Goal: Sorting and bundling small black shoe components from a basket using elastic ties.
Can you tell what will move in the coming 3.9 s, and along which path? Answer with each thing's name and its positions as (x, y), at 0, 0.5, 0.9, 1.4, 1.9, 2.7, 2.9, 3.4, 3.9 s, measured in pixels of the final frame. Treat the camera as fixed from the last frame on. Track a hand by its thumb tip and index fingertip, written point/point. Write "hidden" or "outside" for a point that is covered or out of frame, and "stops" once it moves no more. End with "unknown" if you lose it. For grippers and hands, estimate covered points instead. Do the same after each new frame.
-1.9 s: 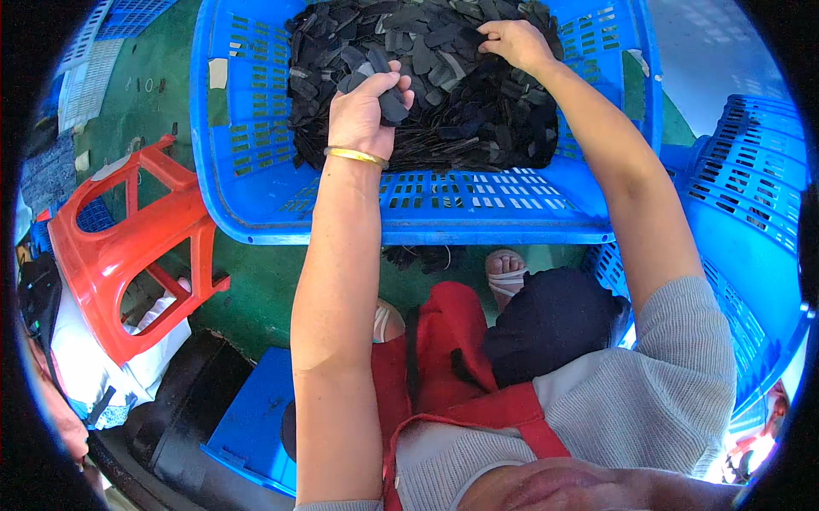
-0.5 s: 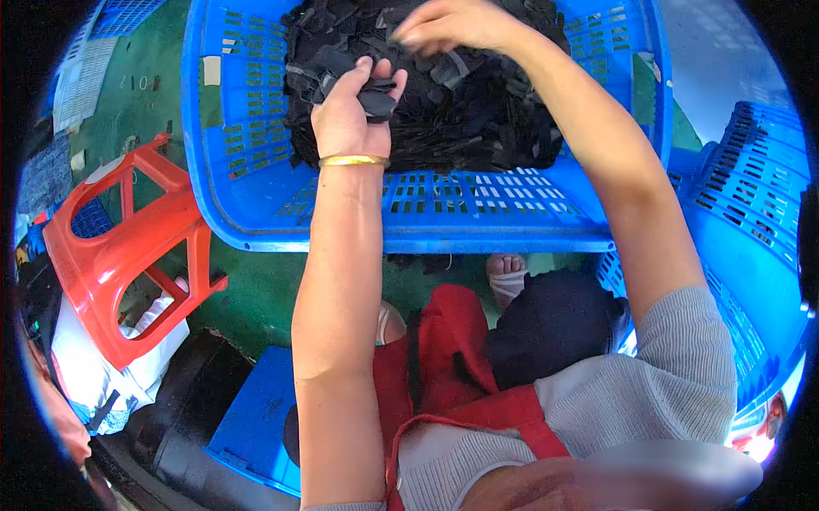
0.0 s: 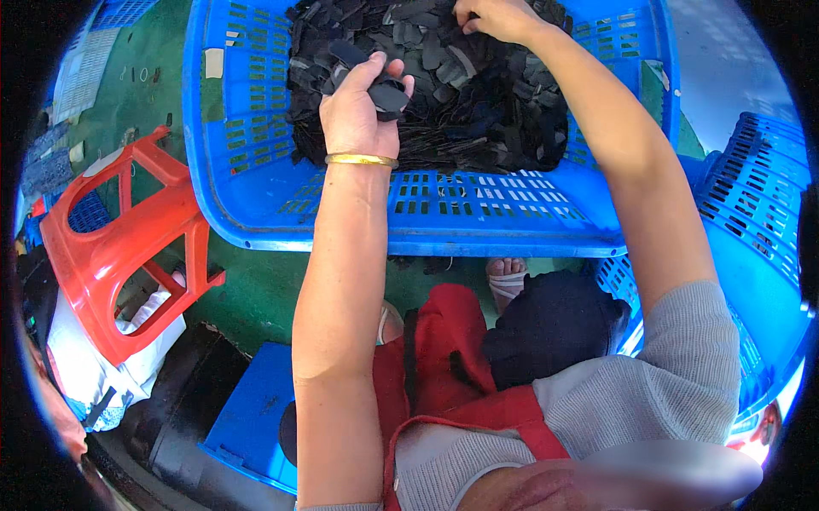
bundle of black shoe pieces: (369, 82) (380, 81) (367, 80) (378, 76) (374, 79) (364, 82) (351, 87) (364, 84) (373, 74)
left hand: (378, 57)/(375, 56) (386, 51)/(384, 52) (373, 55)/(366, 53) (389, 49)/(386, 52) (385, 52)/(381, 56) (368, 57)/(363, 53) (355, 59)/(353, 58) (369, 53)/(366, 53) (373, 54)/(365, 46)
right hand: (471, 26)/(469, 23) (445, 10)/(440, 7) (450, 36)/(433, 25) (483, 13)/(476, 13) (471, 43)/(476, 22) (464, 45)/(458, 27) (476, 38)/(472, 33) (446, 32)/(443, 33) (404, 17)/(396, 6)

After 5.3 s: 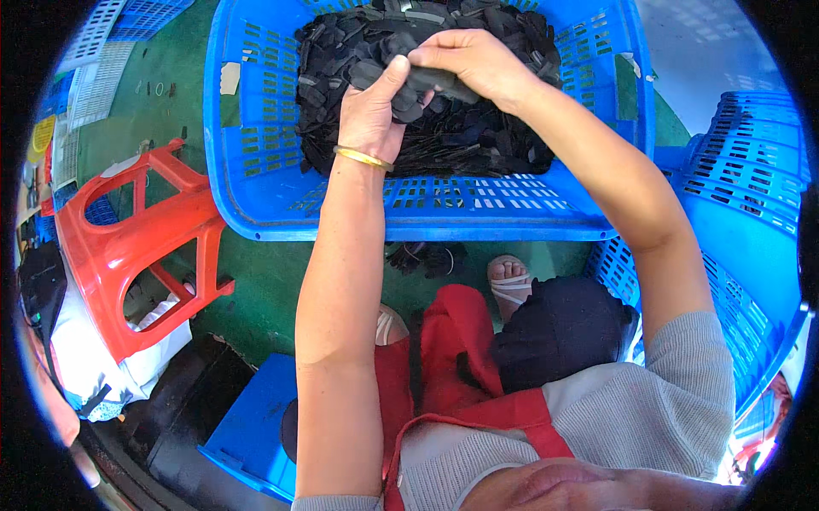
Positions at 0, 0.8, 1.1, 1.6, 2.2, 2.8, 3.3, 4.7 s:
bundle of black shoe pieces: (394, 84) (353, 99) (357, 95) (365, 84) (362, 87) (365, 80) (358, 88) (326, 321)
left hand: (404, 57)/(406, 55) (348, 71)/(348, 71) (357, 66)/(359, 65) (371, 57)/(361, 50) (372, 61)/(362, 59) (375, 56)/(364, 53) (361, 66)/(361, 65) (353, 337)/(361, 314)
right hand: (413, 56)/(412, 64) (421, 39)/(427, 29) (438, 35)/(439, 27) (364, 57)/(371, 65) (447, 43)/(439, 29) (404, 44)/(397, 45) (407, 33)/(408, 24) (349, 341)/(351, 313)

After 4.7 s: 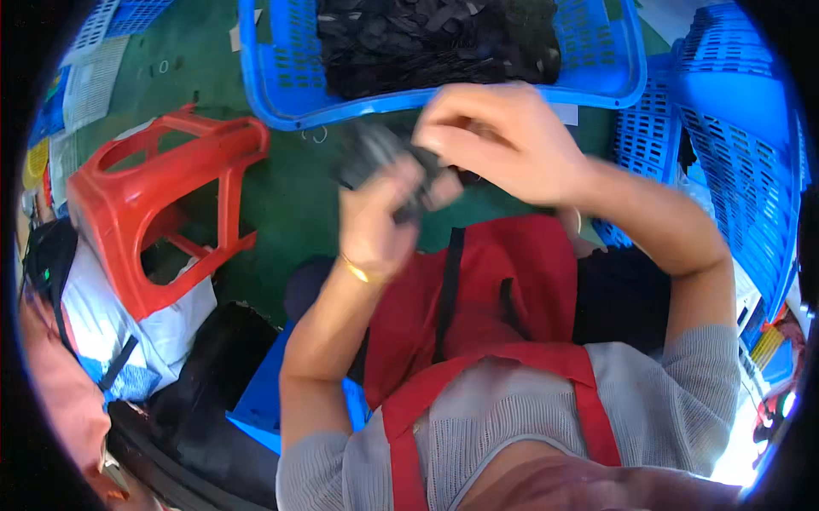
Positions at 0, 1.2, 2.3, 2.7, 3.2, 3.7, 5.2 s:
bundle of black shoe pieces: (390, 166) (470, 288) (451, 175) (443, 135) (406, 169) (371, 193) (393, 185)
white elastic band: hidden (477, 113) (502, 127) (516, 135) (472, 145) (400, 165) hidden
left hand: (420, 179)/(427, 158) (486, 311)/(482, 281) (467, 140)/(487, 116) (461, 159)/(462, 132) (426, 187)/(437, 153) (394, 223)/(393, 139) (419, 185)/(423, 159)
right hand: (431, 145)/(429, 127) (480, 113)/(487, 110) (566, 106)/(554, 105) (518, 130)/(514, 136) (446, 147)/(454, 142) (376, 112)/(387, 134) (385, 155)/(381, 138)

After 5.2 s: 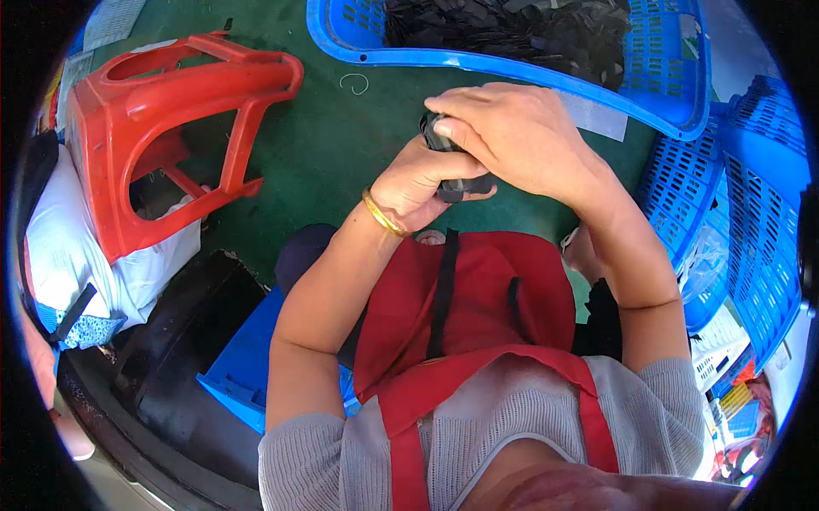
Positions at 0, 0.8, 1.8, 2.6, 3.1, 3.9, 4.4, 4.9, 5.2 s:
bundle of black shoe pieces: (450, 156) (421, 155) (418, 114) (464, 154) (474, 154) (421, 123) (435, 169) (442, 157) (447, 155)
white elastic band: hidden (482, 156) (470, 123) (463, 152) (470, 153) (413, 122) (433, 170) (437, 154) (448, 155)
left hand: (483, 162)/(488, 135) (452, 202)/(456, 134) (454, 139)/(408, 53) (477, 178)/(432, 79) (447, 125)/(474, 136) (419, 126)/(412, 103) (439, 178)/(433, 158) (429, 160)/(436, 129) (490, 152)/(500, 141)
right hand: (452, 119)/(446, 100) (497, 152)/(496, 158) (522, 96)/(473, 61) (468, 169)/(461, 133) (476, 165)/(477, 131) (443, 165)/(456, 163) (581, 246)/(583, 246) (595, 231)/(594, 226) (634, 201)/(626, 200)

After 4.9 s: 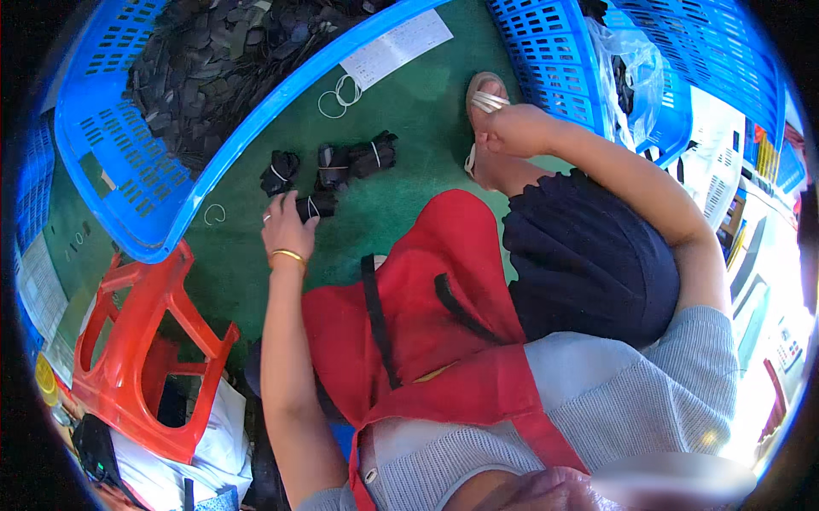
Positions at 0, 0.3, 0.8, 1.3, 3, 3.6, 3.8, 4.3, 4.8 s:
blue basket of black pieces: (224, 83) (224, 83) (247, 58) (233, 41) (55, 128) (183, 61) (192, 58) (211, 48) (270, 3)
blue basket with black pieces and plastic bag: (589, 70) (589, 70) (589, 70) (589, 70) (589, 70) (607, 36) (591, 34) (516, 18) (541, 53)
clear plastic bag of black pieces: (627, 83) (627, 83) (627, 83) (627, 83) (627, 83) (636, 83) (620, 71) (596, 27) (608, 36)
left hand: (309, 218)/(291, 192) (262, 253)/(266, 228) (250, 172)/(213, 142) (234, 182)/(224, 156) (50, 335)/(37, 293) (236, 183)/(176, 124) (271, 167)/(255, 133) (249, 164)/(239, 139) (564, 88)/(584, 64)
right hand: (492, 146)/(490, 139) (488, 95)/(484, 97) outside outside outside (563, 68)/(574, 46) (547, 54)/(552, 37) (648, 73)/(640, 58) (585, 18)/(572, 10)

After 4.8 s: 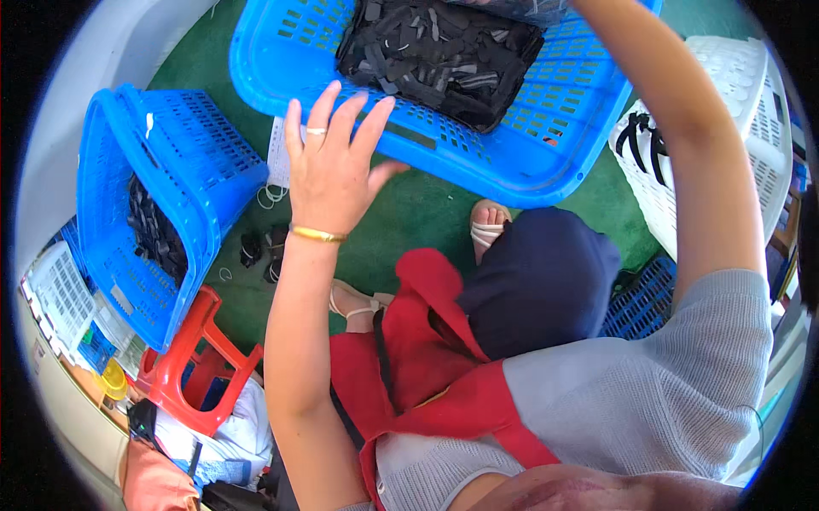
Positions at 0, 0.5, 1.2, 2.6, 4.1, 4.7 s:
blue basket with black pieces and plastic bag: (442, 74) (452, 116) (440, 109) (449, 102) stops
clear plastic bag of black pieces: (525, 9) hidden hidden (491, 34) stops
small stack of black shoe pieces: hidden hidden (412, 81) (347, 86) (358, 102) (334, 94)
left hand: (373, 161)/(375, 123) (441, 209)/(449, 179) (443, 207)/(454, 183) (341, 83)/(362, 52) (333, 60)/(370, 63) (329, 66)/(345, 64)
right hand: (479, 0)/outside (443, 108)/(422, 94) (413, 74)/(408, 71) (414, 35)/(406, 31) (354, 92)/(372, 89) (482, 109)/(470, 101)

